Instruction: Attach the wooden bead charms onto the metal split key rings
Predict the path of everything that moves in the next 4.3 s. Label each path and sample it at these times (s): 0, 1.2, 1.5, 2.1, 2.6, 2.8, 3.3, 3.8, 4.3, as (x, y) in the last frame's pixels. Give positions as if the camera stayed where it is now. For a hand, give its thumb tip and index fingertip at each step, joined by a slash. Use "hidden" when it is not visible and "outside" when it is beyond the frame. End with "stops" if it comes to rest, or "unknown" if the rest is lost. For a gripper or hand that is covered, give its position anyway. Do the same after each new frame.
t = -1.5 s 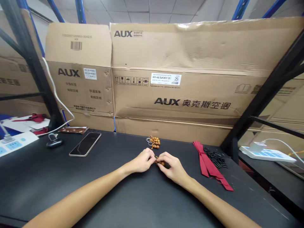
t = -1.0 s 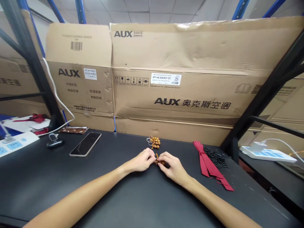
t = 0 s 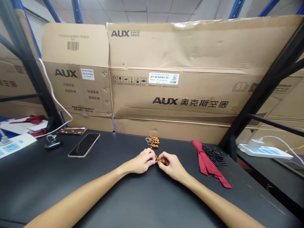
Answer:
left hand: (156, 160)/(155, 164) (156, 162)/(156, 166) (155, 164)/(156, 167) (156, 165)/(155, 168) (156, 163)/(156, 166) (156, 163)/(156, 166) (155, 169)/(149, 165) (155, 163)/(154, 162) (155, 164)/(154, 163)

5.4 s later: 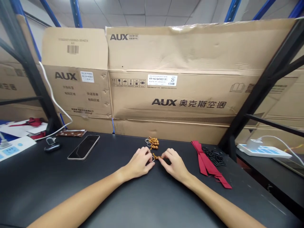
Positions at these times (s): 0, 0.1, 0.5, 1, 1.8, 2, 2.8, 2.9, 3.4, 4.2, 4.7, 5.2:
wooden bead charm: (157, 158) (158, 158) (157, 149) (157, 149) (157, 149) (157, 149) (157, 149) (157, 149) (159, 159) (157, 160) stops
metal split key ring: (152, 159) (153, 159) (150, 149) (150, 149) (150, 149) (150, 149) (150, 149) (151, 151) (156, 161) (155, 162) hidden hidden
left hand: (154, 163)/(150, 163) (156, 165)/(151, 166) (151, 160)/(151, 151) (148, 156)/(145, 145) (147, 156)/(145, 145) (149, 158)/(148, 147) (152, 162)/(153, 151) (152, 162)/(154, 154) (154, 164)/(155, 163) (158, 165)/(157, 167) (156, 164)/(156, 166) (156, 163)/(155, 166)
right hand: (160, 158)/(162, 161) (158, 161)/(161, 166) (160, 161)/(160, 151) (162, 159)/(164, 148) (162, 159)/(164, 148) unknown

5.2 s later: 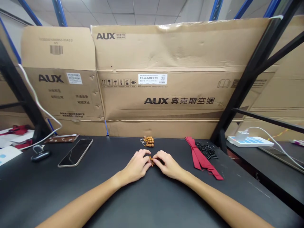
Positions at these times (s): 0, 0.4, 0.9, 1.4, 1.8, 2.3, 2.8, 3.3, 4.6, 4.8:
wooden bead charm: (152, 161) (152, 161) (158, 153) (161, 151) hidden hidden hidden hidden hidden hidden
wooden bead charm: (150, 145) (150, 145) (150, 145) (150, 145) (153, 155) (154, 159) stops
metal split key ring: (144, 144) (144, 144) (144, 144) (147, 149) (149, 154) (152, 162) stops
left hand: (151, 163)/(151, 166) (151, 165)/(150, 166) (146, 159)/(146, 161) (147, 155)/(148, 146) (152, 168)/(156, 162) (151, 166)/(153, 163) (151, 165)/(151, 166) stops
right hand: (155, 159)/(154, 162) (154, 160)/(153, 163) (160, 152)/(159, 154) (161, 152)/(157, 150) (156, 160)/(152, 156) (157, 160)/(156, 162) stops

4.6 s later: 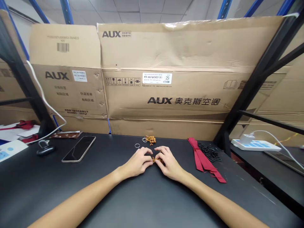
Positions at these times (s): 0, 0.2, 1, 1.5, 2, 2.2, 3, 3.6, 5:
wooden bead charm: (154, 160) (154, 160) (159, 152) (161, 151) hidden hidden hidden hidden hidden
metal split key ring: (152, 161) (152, 161) hidden hidden (140, 149) stops
wooden bead charm: (152, 141) (152, 141) (152, 141) (153, 144) (153, 155) (155, 155) (155, 160) stops
metal split key ring: (145, 141) (145, 141) (145, 141) (149, 151) (154, 163) (154, 164) (153, 163) (153, 161) hidden
left hand: (152, 163)/(153, 165) (152, 162)/(152, 164) (142, 149)/(143, 147) (150, 156)/(152, 153) (152, 166)/(157, 164) (152, 166)/(157, 165) (153, 169)/(153, 166) (154, 169)/(156, 166) (154, 163)/(152, 166)
right hand: (157, 160)/(156, 162) (157, 160)/(157, 162) (162, 152)/(159, 152) (161, 153)/(159, 151) (159, 160)/(154, 157) (158, 160)/(156, 160) (157, 159)/(157, 162) stops

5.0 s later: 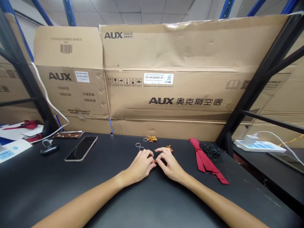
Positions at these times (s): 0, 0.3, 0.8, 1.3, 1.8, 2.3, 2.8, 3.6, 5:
wooden bead charm: (156, 161) (156, 161) (156, 162) (156, 162) (155, 162) (156, 161) (160, 156) (164, 151) hidden
metal split key ring: hidden hidden (153, 164) (154, 163) (154, 162) (154, 162) (154, 163) hidden (140, 147)
metal split key ring: (145, 139) (145, 139) (145, 139) (145, 139) (145, 139) (145, 139) (145, 139) (145, 139) (156, 162)
left hand: (156, 163)/(154, 166) (154, 163)/(154, 166) (155, 168)/(151, 166) (155, 166)/(152, 167) (154, 166)/(153, 167) (154, 166)/(153, 167) (153, 165)/(153, 167) (145, 151)/(146, 147) (154, 167)/(156, 168)
right hand: (158, 158)/(159, 163) (159, 157)/(160, 163) (158, 160)/(158, 164) (158, 159)/(158, 163) (158, 160)/(158, 163) (158, 160)/(158, 163) (161, 155)/(161, 158) (161, 151)/(159, 145) (159, 160)/(158, 162)

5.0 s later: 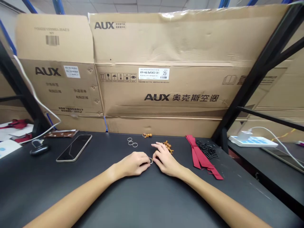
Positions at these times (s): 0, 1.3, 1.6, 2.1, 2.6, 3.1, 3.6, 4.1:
wooden bead charm: hidden (152, 157) (152, 158) (151, 158) (153, 156) (155, 155) (161, 151) (162, 148)
metal split key ring: (150, 161) (150, 159) (149, 158) (149, 158) (149, 157) (147, 155) (140, 148) (139, 148)
left hand: (149, 165)/(151, 166) (150, 162)/(149, 162) (149, 160)/(150, 162) (150, 160)/(150, 162) (150, 161)/(150, 163) (147, 156)/(146, 159) (142, 150)/(142, 143) (142, 150)/(142, 142)
right hand: (155, 158)/(154, 160) (155, 158)/(154, 159) (153, 159)/(153, 161) (153, 160)/(152, 161) (153, 160)/(152, 162) (157, 153)/(156, 155) (157, 151)/(155, 146) (159, 148)/(160, 139)

